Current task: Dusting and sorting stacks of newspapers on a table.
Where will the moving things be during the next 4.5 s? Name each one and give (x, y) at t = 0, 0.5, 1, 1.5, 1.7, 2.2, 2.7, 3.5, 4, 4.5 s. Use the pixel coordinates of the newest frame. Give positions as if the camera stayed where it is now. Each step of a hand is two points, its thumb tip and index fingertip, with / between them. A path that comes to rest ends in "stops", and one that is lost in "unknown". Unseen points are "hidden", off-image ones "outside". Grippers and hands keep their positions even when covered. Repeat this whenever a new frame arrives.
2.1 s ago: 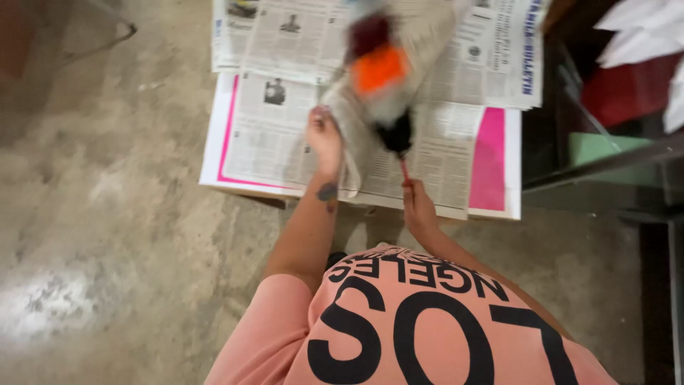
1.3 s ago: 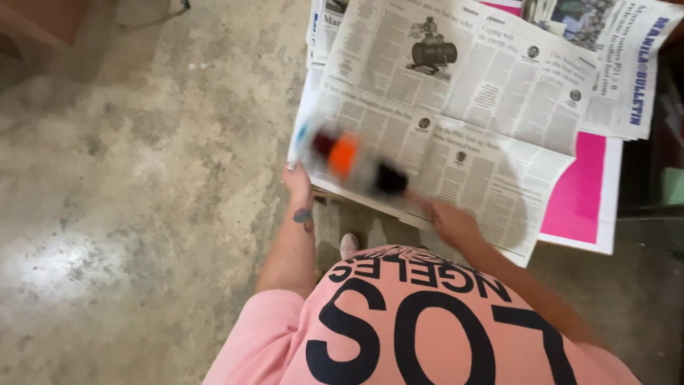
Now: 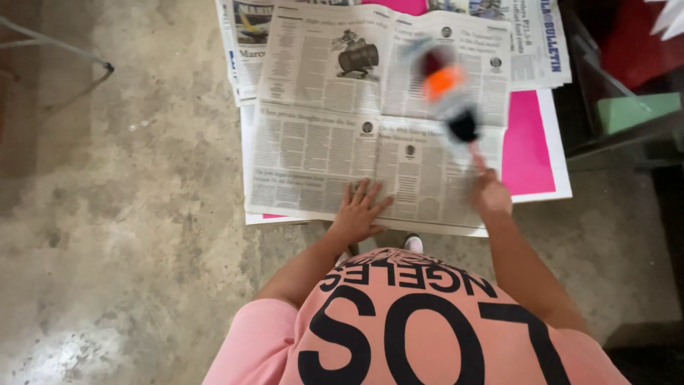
multicolored feather duster: (451, 99) (479, 130) (497, 188) (544, 163) (534, 154) (535, 132) (507, 93) (487, 79) (486, 38) (366, 93)
Manila Bulletin newspaper with DOE fuel price headline: (379, 118) (379, 118) (379, 118) (389, 99) (386, 100) (379, 99) (379, 99) (372, 103) (384, 99) (386, 100)
left hand: (384, 230)/(393, 198) (396, 217)/(398, 187) (406, 212)/(406, 178) (436, 201)/(439, 172) (456, 200)/(461, 170) (474, 185)/(483, 172) (473, 200)/(479, 184) (497, 192)/(494, 168) (470, 145)/(453, 147) (340, 142)/(346, 134)
right hand: (483, 178)/(487, 178) (495, 212)/(496, 215) (520, 266)/(522, 269) (530, 248)/(525, 253) (527, 240)/(523, 244) (535, 220)/(525, 229) (504, 184)/(522, 171) (496, 171)/(502, 178) (468, 145)/(483, 150) (420, 177)/(408, 164)

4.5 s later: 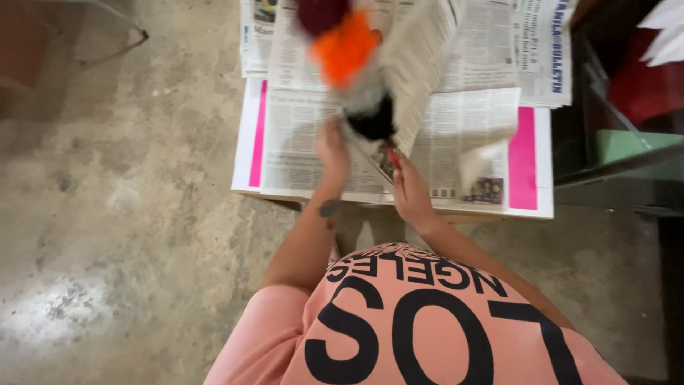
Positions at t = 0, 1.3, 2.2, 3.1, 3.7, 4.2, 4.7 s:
multicolored feather duster: (357, 77) (323, 100) (512, 86) (559, 136) (571, 115) (416, 72) (369, 120)
Manila Bulletin newspaper with DOE fuel price headline: (385, 94) (383, 120) (389, 103) (389, 103) (399, 97) (396, 89) (386, 97)
left hand: (329, 126)/(337, 119) (308, 178)/(304, 149) (374, 215)/(380, 181) (405, 205)/(402, 165) (439, 208)/(453, 185) (390, 138)/(397, 131) (284, 166)/(280, 168)
right hand: (397, 168)/(389, 155) (387, 159)/(377, 139) (509, 155)/(509, 145) (526, 207)/(532, 207) (512, 194)/(520, 200) (455, 159)/(442, 158) (428, 174)/(427, 167)

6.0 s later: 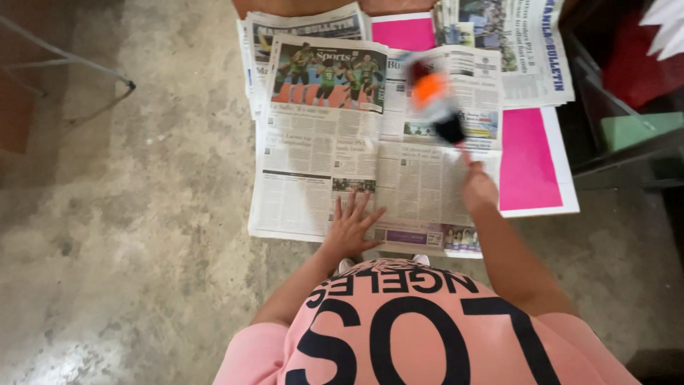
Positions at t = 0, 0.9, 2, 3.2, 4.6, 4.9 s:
multicolored feather duster: (438, 105) (434, 219) (505, 95) (439, 106) (561, 105) (575, 105)
Manila Bulletin newspaper with DOE fuel price headline: (379, 141) (379, 141) (381, 135) (396, 135) stops
left hand: (382, 242)/(385, 208) (389, 203)/(382, 193) (468, 174)/(458, 171) (342, 193)/(333, 188) (292, 207)/(287, 211) (281, 222)/(279, 225)
right hand: (474, 173)/(479, 158) (506, 258)/(504, 256) (467, 191)/(478, 194) (440, 190)/(451, 186) (510, 179)/(526, 178) (528, 190)/(531, 180)

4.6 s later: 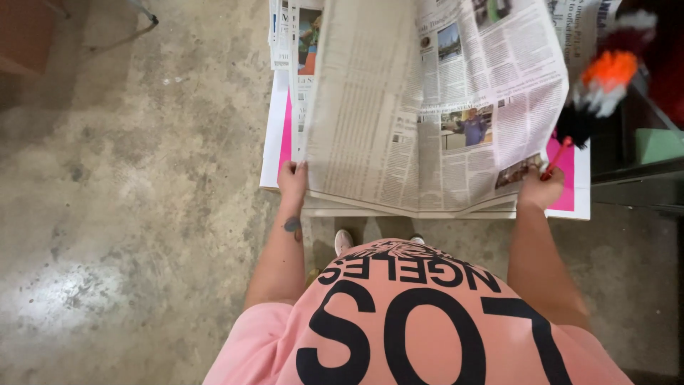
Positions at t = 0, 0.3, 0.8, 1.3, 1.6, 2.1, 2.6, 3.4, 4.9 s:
multicolored feather duster: (598, 91) (616, 87) (397, 93) (447, 61) (509, 86) (511, 185) (575, 127) (355, 177) (447, 210)
Manila Bulletin newspaper with DOE fuel price headline: (419, 107) (416, 107) (420, 112) (408, 121) (406, 113) (406, 113) (406, 113) (407, 99) (397, 113)
left hand: (306, 164)/(300, 167) (293, 176)/(291, 179) (294, 182)/(288, 172) (361, 196)/(364, 171) (384, 218)/(391, 181) (392, 213)/(397, 176) (462, 212)/(470, 182) (312, 156)/(298, 149) (386, 205)/(387, 177)
right hand: (531, 164)/(547, 165) (550, 173)/(554, 163) (428, 169)/(424, 160) (460, 140)/(458, 128) (484, 160)/(482, 157) (532, 270)/(533, 252) (526, 207)/(538, 209) (436, 206)/(433, 198) (505, 266)/(504, 255)

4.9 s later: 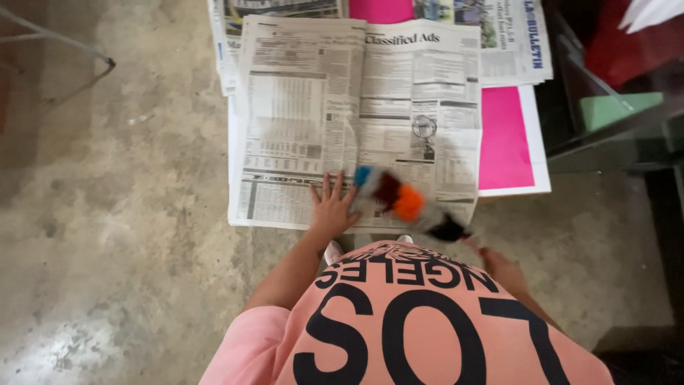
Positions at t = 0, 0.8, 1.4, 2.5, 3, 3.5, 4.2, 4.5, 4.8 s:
multicolored feather duster: (421, 212) (492, 66) (344, 131) (356, 108) (458, 90) (320, 152) (454, 123) (501, 98) (501, 111)
Manila Bulletin newspaper with DOE fuel price headline: (358, 123) (364, 113) (306, 111) (307, 126) (317, 80) (326, 90) (362, 70) (409, 84) (376, 129)
left hand: (360, 215)/(357, 187) (432, 210)/(428, 181) (276, 179)/(277, 186) (282, 206)/(285, 204) (304, 91)/(325, 54) (298, 159)/(283, 147) (328, 88)/(331, 72) (330, 122)/(340, 113) (323, 185)/(323, 164)
right hand: (483, 260)/(481, 249) (436, 178)/(463, 161) (402, 199)/(402, 185) (410, 169)/(408, 158) (454, 183)/(451, 172) (392, 200)/(377, 180) (466, 212)/(469, 194) (491, 198)/(497, 179) (481, 203)/(489, 184)

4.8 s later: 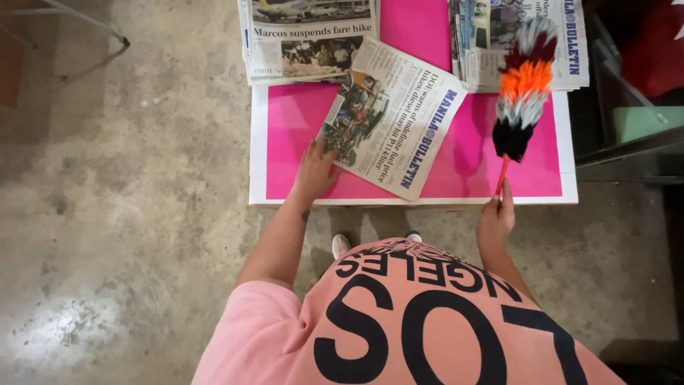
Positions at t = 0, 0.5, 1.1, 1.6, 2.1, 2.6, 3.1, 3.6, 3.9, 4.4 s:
multicolored feather duster: (522, 103) (414, 126) (431, 111) (446, 67) (377, 98) (395, 89) (361, 76) (405, 61) (441, 64) (437, 78)
Manila Bulletin newspaper with DOE fuel price headline: (391, 118) (388, 113) (385, 165) (289, 39) (285, 38) (293, 29) (310, 36) (310, 36) (310, 36) (315, 54)
left hand: (334, 172)/(335, 150) (335, 148)/(326, 144) (339, 168)/(335, 153) (273, 73)/(256, 71) (250, 87)/(227, 81) (276, 104)/(234, 65) (287, 107)/(243, 65) (277, 107)/(249, 70) (281, 101)/(246, 66) (279, 106)/(253, 87)
right hand: (494, 197)/(504, 178) (465, 205)/(459, 180) (472, 194)/(469, 173) (471, 172)/(472, 150) (406, 188)/(407, 169) (407, 185)/(411, 164) (397, 164)/(394, 144) (420, 156)/(423, 139) (415, 119)/(428, 99) (375, 100)/(386, 84)

